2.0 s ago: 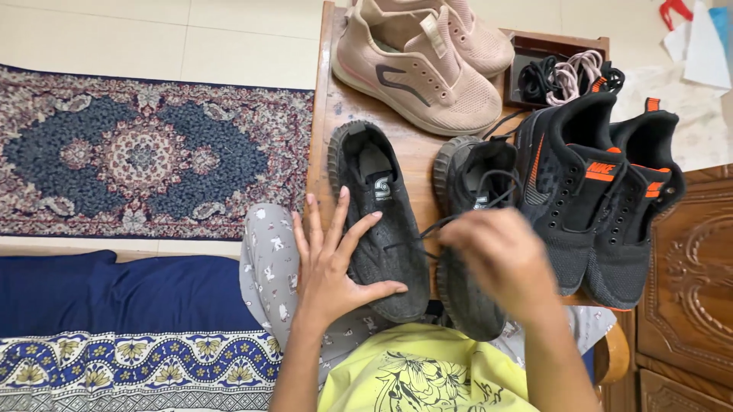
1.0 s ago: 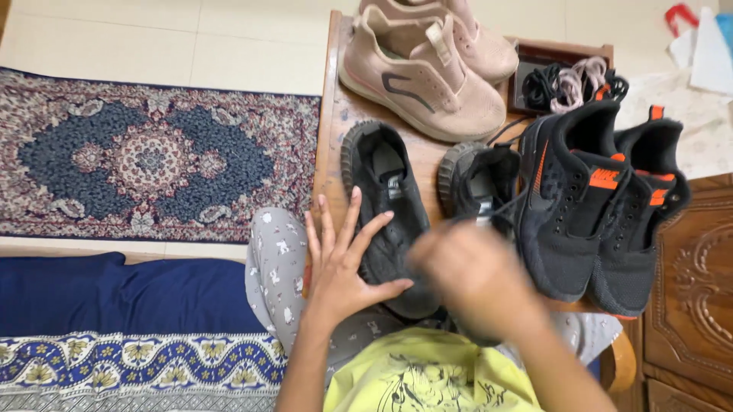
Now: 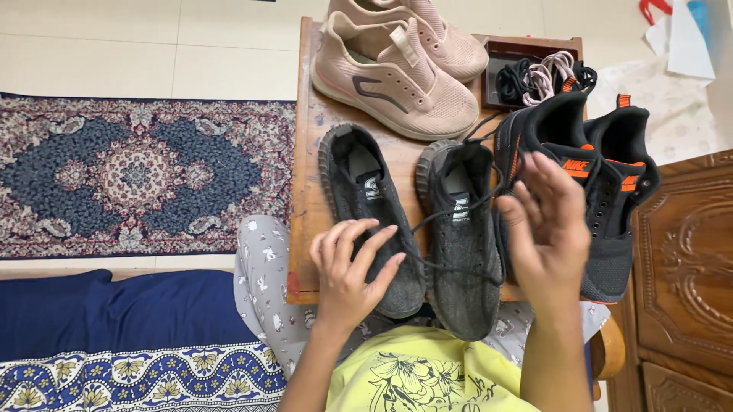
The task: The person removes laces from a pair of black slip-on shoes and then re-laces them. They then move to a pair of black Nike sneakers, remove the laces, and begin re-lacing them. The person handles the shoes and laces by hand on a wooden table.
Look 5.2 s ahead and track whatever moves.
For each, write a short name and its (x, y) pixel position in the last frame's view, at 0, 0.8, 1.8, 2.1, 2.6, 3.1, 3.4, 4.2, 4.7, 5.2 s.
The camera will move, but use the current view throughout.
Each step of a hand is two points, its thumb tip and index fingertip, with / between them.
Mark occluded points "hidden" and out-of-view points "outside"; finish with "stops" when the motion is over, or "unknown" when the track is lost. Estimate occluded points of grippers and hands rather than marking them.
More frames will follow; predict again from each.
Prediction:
black shoelace: (475, 206) (448, 214) (515, 182) (542, 179) (541, 175) (549, 169) (552, 171) (520, 194) (542, 193) (538, 193)
left hand: (399, 257)/(390, 231) (421, 283)/(396, 211) (420, 283)/(394, 211) (421, 284)/(394, 211) (421, 284)/(394, 211) (423, 284)/(377, 200) (423, 284)/(377, 201) (424, 282)/(379, 199) (431, 271)/(377, 198) (431, 256)/(385, 193)
right hand: (506, 204)/(534, 167) (475, 235)/(448, 207) (459, 227)/(434, 207) (596, 138)/(603, 134) (465, 220)/(444, 199) (460, 216)/(448, 201) (470, 210)/(462, 197) (428, 247)/(415, 239) (441, 234)/(436, 207) (444, 232)/(435, 220)

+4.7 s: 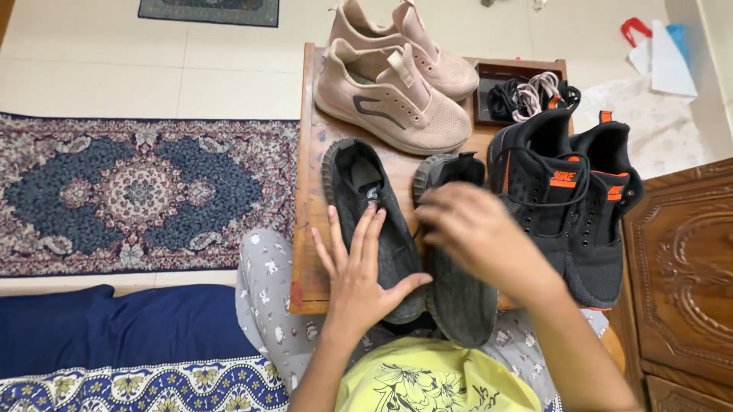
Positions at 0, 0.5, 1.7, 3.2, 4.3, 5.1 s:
black shoelace: (533, 203) (530, 203) (498, 198) (471, 206) (320, 247) (404, 235)
left hand: (429, 281)/(376, 210) (429, 266)/(383, 205) (384, 248)/(382, 244) (389, 253)/(373, 240) (157, 242)/(210, 259) (379, 258)/(376, 249)
right hand: (438, 244)/(432, 218) (441, 242)/(432, 231) (398, 285)/(405, 278) (391, 288)/(400, 287) (390, 286)/(398, 286) (388, 265)/(407, 271)

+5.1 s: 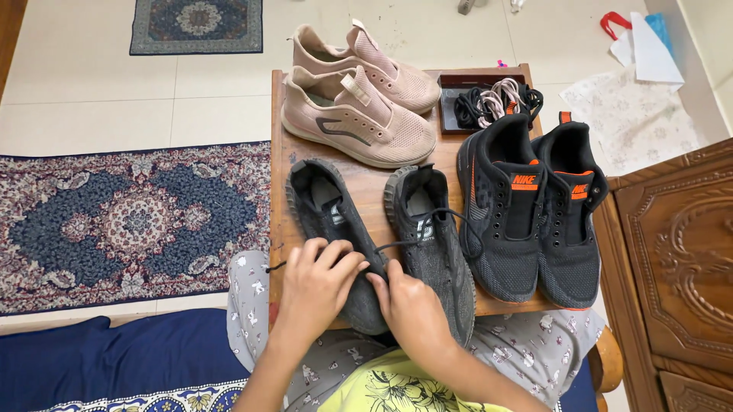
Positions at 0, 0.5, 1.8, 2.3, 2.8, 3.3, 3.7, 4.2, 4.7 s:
black shoelace: (384, 246) (332, 261) (357, 259) (289, 270) (336, 254) (351, 270) (351, 259) (363, 233) (350, 249)
left hand: (361, 270)/(357, 262) (269, 257)/(286, 263) (359, 260)/(354, 249) (251, 260)/(276, 272) (342, 274)/(344, 250) (343, 278)/(339, 263) (357, 260)/(355, 259) (355, 225)/(366, 234) (318, 228)/(337, 235)

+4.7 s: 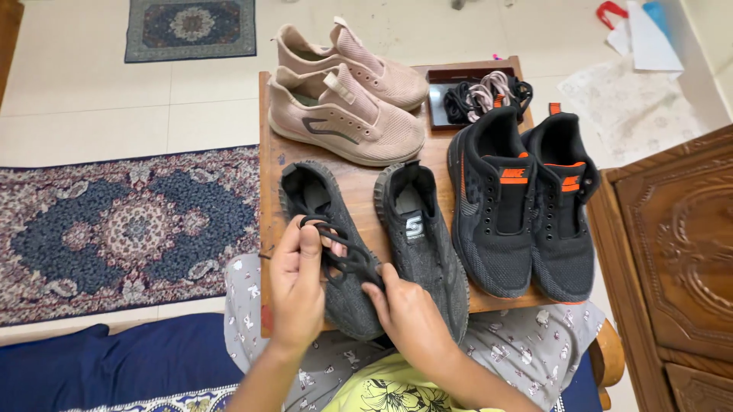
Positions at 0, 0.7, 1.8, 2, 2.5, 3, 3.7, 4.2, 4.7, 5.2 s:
black shoelace: (341, 248) (325, 225) (389, 221) (362, 242) (386, 256) (442, 251) (409, 263) (405, 266) (377, 262) (398, 282)
left hand: (307, 228)/(327, 236) (286, 238)/(300, 227) (285, 248)/(307, 240) (332, 254)/(343, 242) (328, 260)/(341, 255) (395, 336)/(402, 337) (394, 280)/(421, 278) (404, 273)/(412, 257) (364, 259)/(393, 235) (381, 283)/(417, 268)
right hand: (363, 285)/(380, 273) (449, 243)/(428, 260) (511, 192)/(494, 193) (464, 221)/(489, 175) (446, 262)/(440, 252) (481, 192)/(477, 188) (424, 229)/(423, 231) (416, 309)/(427, 302) (398, 296)/(402, 297) (411, 241)/(409, 247)

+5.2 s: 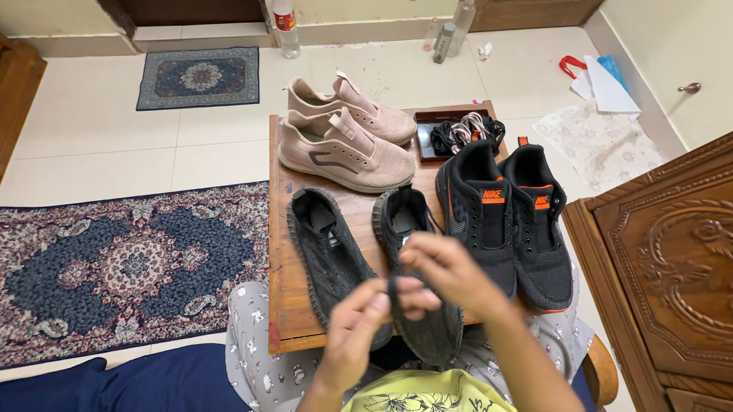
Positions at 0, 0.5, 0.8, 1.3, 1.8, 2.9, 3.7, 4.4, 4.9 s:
black shoelace: (395, 295) (411, 309) (359, 277) (394, 289) (378, 277) (390, 300) (367, 279) (387, 294) (386, 275)
left hand: (380, 294)/(412, 280) (396, 310)/(422, 311) (342, 277)/(365, 254) (380, 294)/(411, 279) (371, 280)/(394, 258) (373, 294)/(405, 304) (340, 272)/(372, 290) (374, 274)/(388, 308) (364, 259)/(390, 264)
right hand: (405, 259)/(404, 265) (435, 272)/(436, 272) (384, 308)/(391, 313) (391, 233)/(391, 232) (418, 316)/(417, 306) (398, 264)/(403, 271) (394, 302)/(383, 275) (398, 307)/(392, 292) (397, 293)/(393, 277)

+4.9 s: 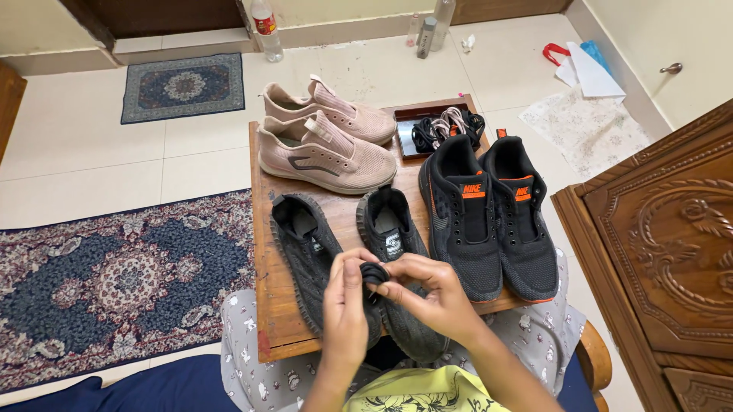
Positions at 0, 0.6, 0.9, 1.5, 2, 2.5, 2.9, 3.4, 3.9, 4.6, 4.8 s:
black shoelace: (373, 275) (379, 259) (377, 256) (390, 208) (410, 139) (401, 163) (403, 158) (403, 135) stops
left hand: (350, 260)/(378, 264) (359, 252)/(388, 256) (344, 243)/(377, 245) (378, 210)/(405, 198) (407, 140)/(414, 142) (396, 157)/(394, 154) (402, 172)/(406, 163) (301, 185)/(283, 145) (327, 289)/(293, 262) (390, 351)/(334, 304) (380, 343)/(335, 299)
right hand: (386, 292)/(381, 276) (388, 281)/(387, 261) (385, 284)/(391, 250) (409, 243)/(407, 217) (418, 147)/(419, 134) (414, 162)/(406, 155) (415, 163)/(406, 155) (535, 159)/(534, 132) (510, 257)/(542, 225) (401, 361)/(412, 296) (394, 346)/(403, 285)

